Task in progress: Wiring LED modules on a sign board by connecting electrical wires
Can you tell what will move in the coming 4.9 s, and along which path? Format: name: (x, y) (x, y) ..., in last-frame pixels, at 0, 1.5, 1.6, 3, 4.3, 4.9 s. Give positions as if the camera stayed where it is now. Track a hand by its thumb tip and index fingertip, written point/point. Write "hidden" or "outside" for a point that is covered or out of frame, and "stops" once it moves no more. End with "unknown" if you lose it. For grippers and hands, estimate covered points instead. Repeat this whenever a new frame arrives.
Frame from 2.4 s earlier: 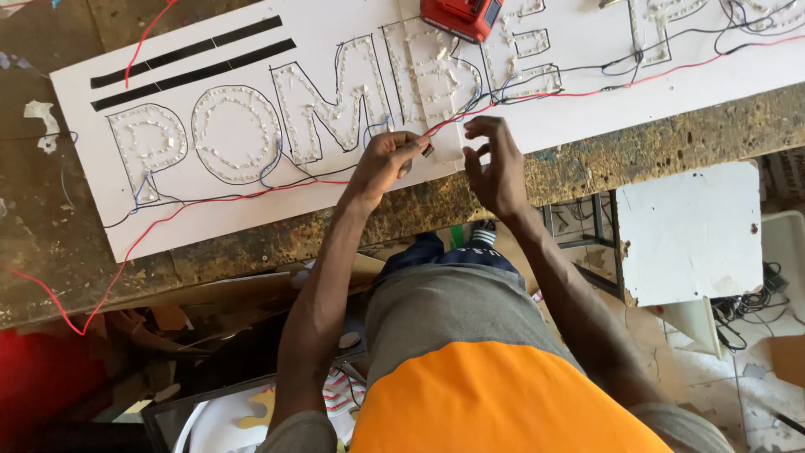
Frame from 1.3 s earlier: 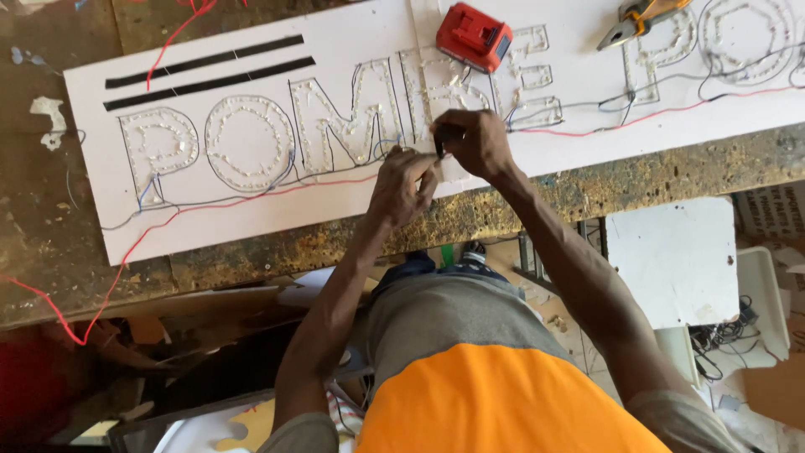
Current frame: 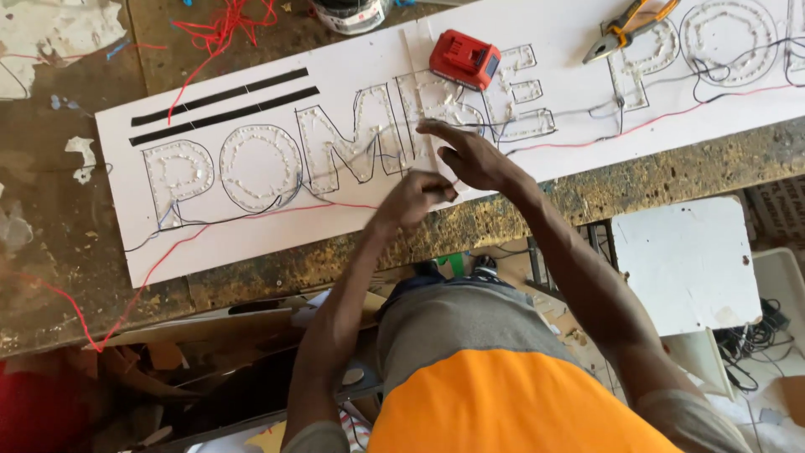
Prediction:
long red wire: (450, 187) (434, 163) (435, 163) (433, 172) (428, 177) (420, 181)
piece of black electrical tape: (443, 191) (435, 148) (435, 147) (432, 162) (428, 171) (430, 179)
left hand: (453, 194)/(458, 194) (437, 170)/(430, 155) (433, 170)/(436, 158) (431, 167)/(427, 180) (423, 167)/(422, 174) (418, 194)/(426, 161)
right hand: (446, 151)/(418, 126) (440, 146)/(433, 145) (437, 146)/(432, 145) (436, 180)/(435, 171) (442, 179)/(435, 180) (435, 177)/(432, 180)

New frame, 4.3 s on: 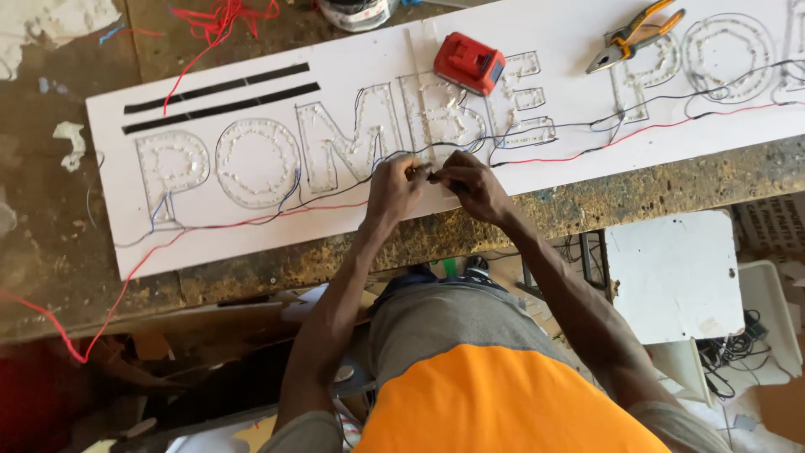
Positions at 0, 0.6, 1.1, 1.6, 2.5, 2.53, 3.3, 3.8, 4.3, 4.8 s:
long red wire: (428, 179) (420, 182) (438, 179) (425, 178) (438, 174) (439, 173) (438, 182) (439, 185) (443, 178) (448, 169)
piece of black electrical tape: (428, 172) (430, 181) (440, 176) (418, 169) (439, 172) (440, 172) (436, 175) (438, 185) (447, 178) (452, 169)
left hand: (423, 168)/(422, 175) (417, 196)/(427, 163) (432, 187)/(445, 184) (421, 172)/(424, 172) (428, 177)/(440, 175) (428, 177)/(439, 174) (429, 188)/(433, 180) (432, 188)/(437, 188) (423, 182)/(438, 177) (435, 174)/(443, 174)
right hand: (441, 181)/(434, 182) (435, 180)/(432, 181) (451, 175)/(430, 181) (432, 183)/(433, 183) (446, 166)/(431, 164) (447, 165)/(432, 164) (443, 180)/(448, 194) (440, 187)/(447, 195) (453, 175)/(455, 189) (458, 166)/(460, 180)

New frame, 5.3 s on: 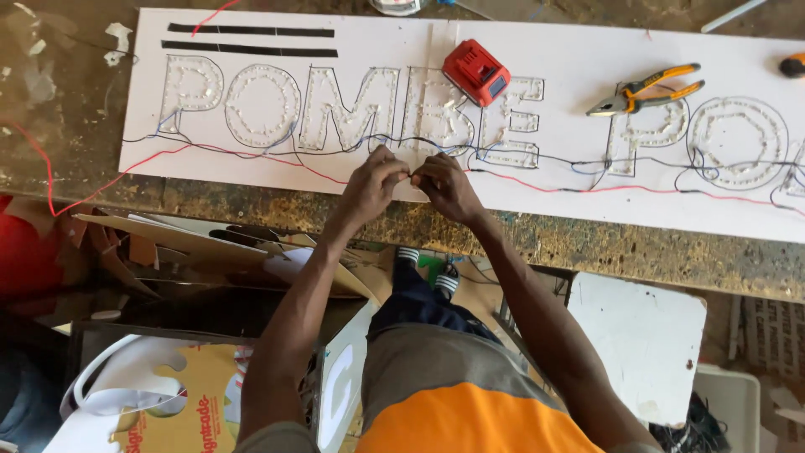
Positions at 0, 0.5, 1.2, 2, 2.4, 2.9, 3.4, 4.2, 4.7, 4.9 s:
long red wire: (410, 176) (406, 179) (403, 179) (363, 169) stops
piece of black electrical tape: (308, 52) (308, 52) (308, 52) (308, 52) (308, 52) (316, 44) (322, 52) (302, 38) outside outside
left hand: (404, 173)/(407, 172) (408, 181)/(403, 185) (400, 183)/(401, 182) (307, 60)/(303, 42) (305, 56)/(304, 42) (308, 51)/(312, 37) (316, 52)/(323, 51) (296, 46)/(303, 34) outside outside
right hand: (410, 180)/(414, 184) (412, 180)/(409, 180) (398, 177)/(399, 178) (334, 50)/(333, 50) (335, 48)/(333, 51) (337, 49)/(331, 52) (340, 32)/(335, 32) (326, 34)/(324, 28) (314, 37)/(310, 22) (267, 4)/outside

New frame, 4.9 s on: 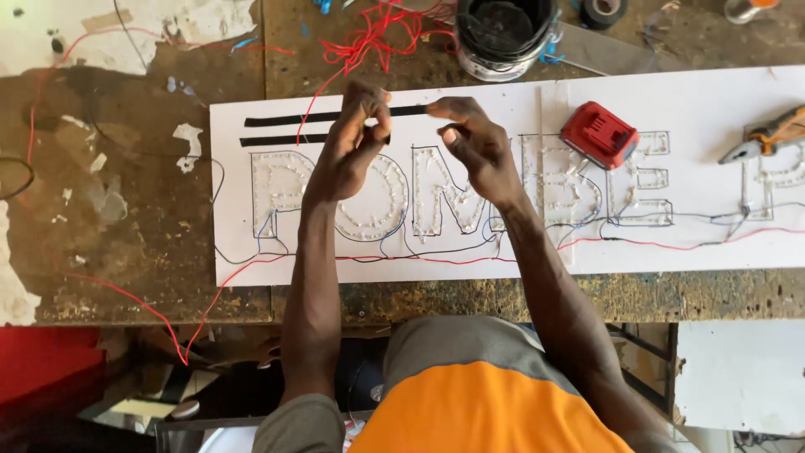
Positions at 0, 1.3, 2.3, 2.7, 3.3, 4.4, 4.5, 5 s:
piece of black electrical tape: (384, 136) (593, 234) (529, 241) (512, 236) (502, 233) stops
long black wire: (491, 240) (508, 232) (496, 229) (500, 233) (493, 228) stops
left hand: (387, 128)/(385, 134) (499, 245)/(497, 238) (488, 238)/(489, 234) (496, 238)/(495, 225) (490, 233)/(493, 215) (490, 224)/(504, 221) (488, 224)/(505, 222) (494, 220)/(502, 217)
right hand: (445, 131)/(431, 116) (594, 236)/(587, 235) (525, 240)/(516, 238) (508, 236)/(502, 230) (501, 236)/(497, 227) (502, 238)/(496, 231) (503, 242)/(498, 235) (499, 241)/(494, 249)

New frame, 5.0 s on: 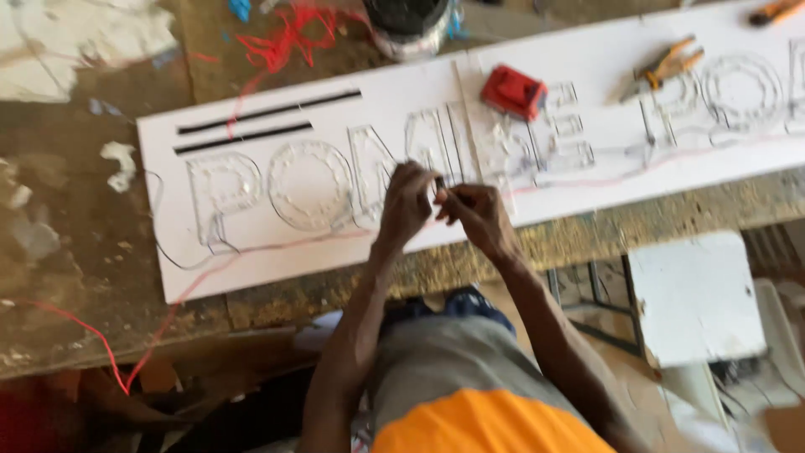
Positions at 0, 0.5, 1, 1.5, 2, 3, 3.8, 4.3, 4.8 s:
piece of black electrical tape: (440, 185) (443, 186) (446, 191) (446, 187) (447, 187) (466, 175) (465, 204) (460, 202) (470, 174)
long black wire: (435, 184) (439, 194) (443, 198) (451, 192) (443, 181) (461, 186) (463, 197) (457, 190) (469, 190)
left hand: (433, 181)/(440, 177) (435, 199)/(445, 202) (426, 210)/(444, 191) (418, 204)/(444, 186) (436, 186)/(450, 170) (458, 194)/(465, 197) (458, 202)/(464, 200) (456, 189)/(465, 187) (458, 195)/(471, 200)
right hand: (436, 192)/(436, 205) (430, 164)/(433, 178) (443, 166)/(443, 180) (491, 164)/(500, 122) (458, 204)/(445, 148) (473, 170)/(467, 165) (474, 202)/(471, 156) (462, 201)/(460, 202) (473, 170)/(467, 169)

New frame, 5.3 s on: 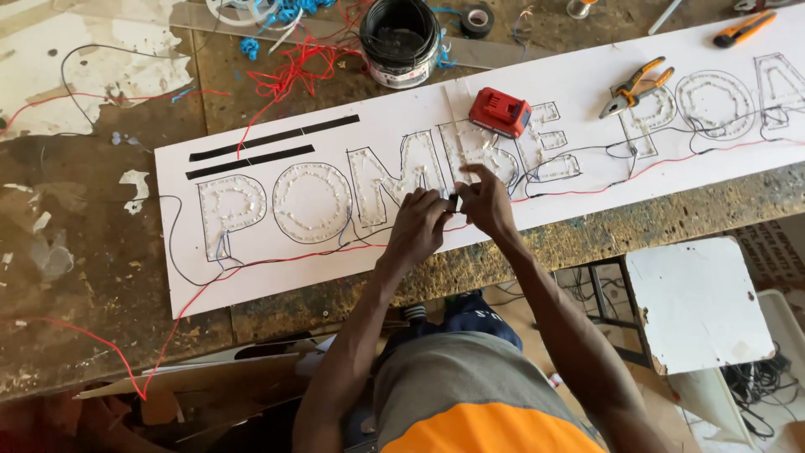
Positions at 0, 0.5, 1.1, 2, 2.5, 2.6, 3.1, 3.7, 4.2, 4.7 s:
piece of black electrical tape: (454, 201) (449, 206) (451, 186) (460, 215) (450, 202) (451, 194) (444, 193) (445, 206) (444, 184) (453, 200)
left hand: (452, 215)/(454, 212) (446, 203)/(456, 205) (438, 203)/(450, 206) (460, 212)/(457, 214) (452, 197)/(460, 198) (449, 198)/(455, 201) (444, 208)/(448, 195) (440, 207)/(449, 206) (443, 208)/(443, 199) (456, 204)/(451, 207)
right hand: (459, 188)/(458, 171) (451, 202)/(450, 193) (451, 184)/(447, 182) (474, 209)/(456, 173) (454, 195)/(447, 198) (453, 191)/(449, 185) (447, 194)/(442, 192) (449, 205)/(447, 184) (444, 182)/(441, 182) (460, 202)/(454, 185)

